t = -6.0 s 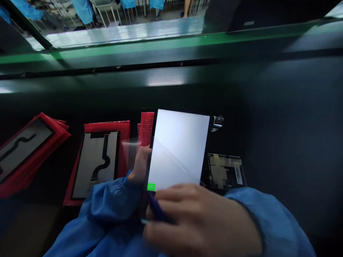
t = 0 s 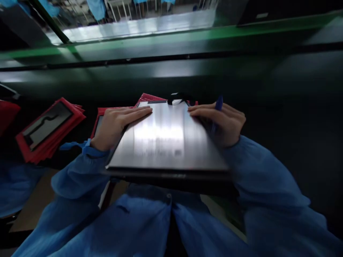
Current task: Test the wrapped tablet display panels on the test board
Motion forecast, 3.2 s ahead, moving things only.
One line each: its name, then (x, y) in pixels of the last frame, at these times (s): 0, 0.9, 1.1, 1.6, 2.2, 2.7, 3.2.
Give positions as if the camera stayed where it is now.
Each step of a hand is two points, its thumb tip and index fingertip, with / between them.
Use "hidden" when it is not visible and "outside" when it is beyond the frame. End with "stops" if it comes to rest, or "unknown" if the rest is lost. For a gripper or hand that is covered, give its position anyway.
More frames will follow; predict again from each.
tablet display panel with red sleeve: (167, 139) (142, 129) (146, 128) (146, 126) (147, 133) (167, 137) (109, 135)
blue pen: (217, 114) (185, 122) (184, 124) (197, 125) (214, 127) (237, 128) (208, 146)
left hand: (141, 122)/(155, 112) (130, 114)/(135, 102) (129, 114)/(130, 106) unknown
right hand: (197, 116)/(190, 116) (174, 122)/(170, 107) (175, 123)/(170, 110) (182, 124)/(183, 115) (193, 122)/(199, 118) (211, 122)/(221, 119) (186, 141)/(197, 142)

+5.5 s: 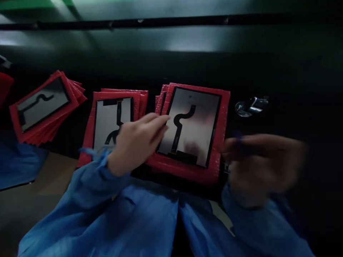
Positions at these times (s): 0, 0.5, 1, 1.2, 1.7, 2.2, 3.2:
blue pen: (263, 178) (215, 159) (283, 159) (226, 144) (252, 151) (240, 146) (230, 147)
orange flex test cable: hidden hidden (206, 143) (198, 143) (214, 141) (212, 135) (208, 135)
left hand: (163, 123)/(165, 115) (179, 122)/(187, 109) (186, 115)/(190, 105) (195, 123)/(197, 112) (202, 130)/(208, 122) (211, 127)/(202, 128) (204, 135)/(202, 139)
right hand: (214, 142)/(214, 146) (182, 143)/(191, 152) (236, 129)/(230, 130) (203, 145)/(210, 137) (221, 147)/(238, 148) (213, 136)/(230, 139) (208, 135)/(221, 139)

